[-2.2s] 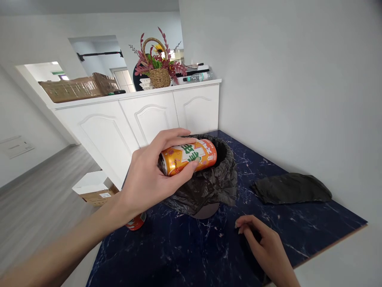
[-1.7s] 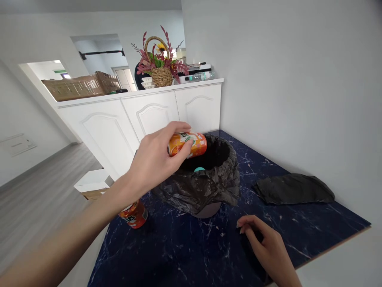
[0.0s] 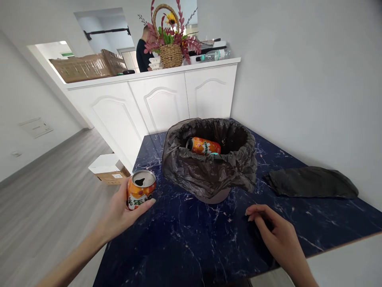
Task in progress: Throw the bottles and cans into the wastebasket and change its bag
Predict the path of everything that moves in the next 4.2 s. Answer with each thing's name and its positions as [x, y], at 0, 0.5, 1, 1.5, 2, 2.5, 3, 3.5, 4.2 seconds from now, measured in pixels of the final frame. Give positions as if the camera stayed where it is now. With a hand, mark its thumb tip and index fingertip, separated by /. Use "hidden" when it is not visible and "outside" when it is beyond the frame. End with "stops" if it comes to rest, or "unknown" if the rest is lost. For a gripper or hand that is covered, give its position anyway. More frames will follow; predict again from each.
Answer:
orange soda can: [141, 191] [146, 192] [83, 120] [221, 119] [220, 135] [220, 135] [220, 135] hidden hidden
filled black trash bag: [209, 161] [209, 161] [209, 161] [209, 161] [209, 161] [209, 161] [213, 130] [210, 123] [211, 112]
left hand: [154, 198]/[145, 183] [151, 198]/[151, 181] [117, 149]/[120, 116] [215, 140]/[229, 111] [189, 127]/[184, 116] [173, 137]/[173, 137] [156, 94]/[152, 85] [159, 84]/[153, 85] [184, 54]/[178, 62]
right hand: [254, 213]/[248, 214] [254, 213]/[248, 213] [253, 213]/[247, 213] [253, 211]/[246, 213] [250, 208]/[245, 210] [256, 146]/[251, 150] [267, 89]/[285, 70] unknown

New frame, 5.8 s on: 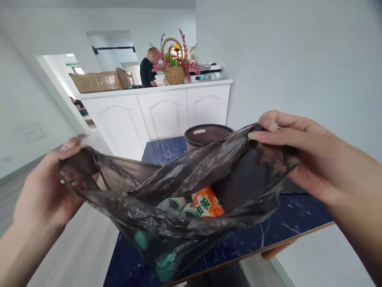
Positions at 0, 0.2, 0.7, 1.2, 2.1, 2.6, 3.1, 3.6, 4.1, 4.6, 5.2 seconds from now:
filled black trash bag: [179, 203] [174, 206] [173, 223] [189, 226] [187, 237] [192, 227] [186, 220] [195, 224] [196, 234] stops
left hand: [85, 155]/[79, 147] [87, 173]/[73, 171] unknown
right hand: [250, 138]/[273, 136] [252, 161]/[263, 160] [258, 206]/[261, 212] [269, 197]/[268, 207] [270, 228]/[247, 214] [240, 255]/[242, 220] unknown

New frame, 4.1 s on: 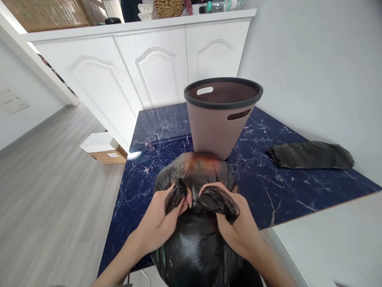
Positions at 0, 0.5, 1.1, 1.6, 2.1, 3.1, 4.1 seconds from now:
filled black trash bag: [196, 219] [196, 216] [195, 221] [193, 223] [189, 224] [181, 215] [190, 219]
left hand: [185, 188]/[186, 209] [189, 199]/[188, 207] [202, 199]/[202, 189] [182, 176]/[182, 172] [171, 169]/[181, 182] [205, 244]/[155, 178] [180, 219]/[184, 227]
right hand: [214, 204]/[197, 197] [207, 200]/[200, 204] [199, 201]/[190, 200] [210, 185]/[204, 197] [188, 175]/[193, 194] [187, 183]/[172, 177] [205, 197]/[200, 199]

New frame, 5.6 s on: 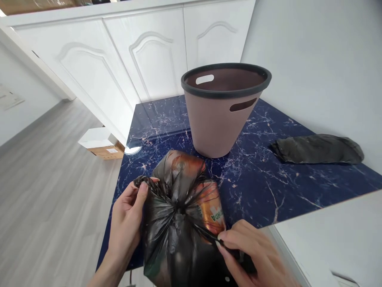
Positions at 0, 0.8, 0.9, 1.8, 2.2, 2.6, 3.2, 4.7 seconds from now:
filled black trash bag: [181, 217] [172, 219] [171, 220] [261, 131] [279, 113] [273, 117] [276, 113] [276, 113]
left hand: [148, 183]/[153, 179] [143, 191]/[150, 186] [132, 189]/[143, 184] [142, 191]/[160, 191] [163, 201]/[166, 192] [169, 200]/[169, 191] [189, 174]/[186, 173] [183, 169]/[174, 176]
right hand: [228, 241]/[220, 241] [184, 210]/[181, 213] [185, 210]/[182, 217] unknown

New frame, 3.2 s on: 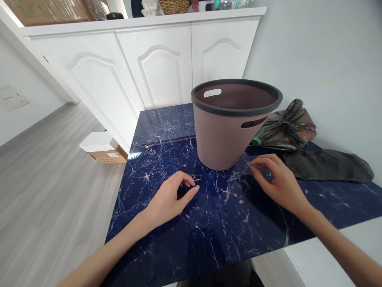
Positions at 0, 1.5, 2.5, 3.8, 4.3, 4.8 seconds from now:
empty black trash bag: [327, 166] [327, 166] [327, 166] [327, 166] [327, 166] [311, 164]
left hand: [197, 187]/[193, 186] [190, 181]/[181, 189] stops
right hand: [254, 168]/[251, 165] [249, 182]/[245, 181] [260, 177]/[257, 171] [258, 174]/[276, 165] [261, 175]/[275, 168] [266, 174]/[273, 165]

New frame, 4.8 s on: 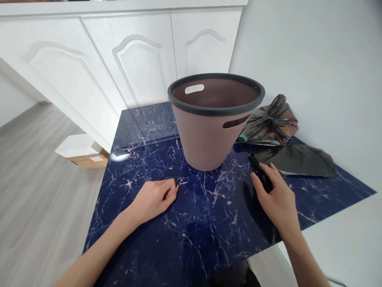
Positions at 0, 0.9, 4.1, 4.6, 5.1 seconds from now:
empty black trash bag: [294, 160] [221, 247] [159, 262] [189, 241] [146, 282]
left hand: [176, 189]/[166, 198] [197, 217]/[204, 193] unknown
right hand: [253, 175]/[259, 164] [261, 255]/[258, 280] [215, 261]/[223, 268] unknown

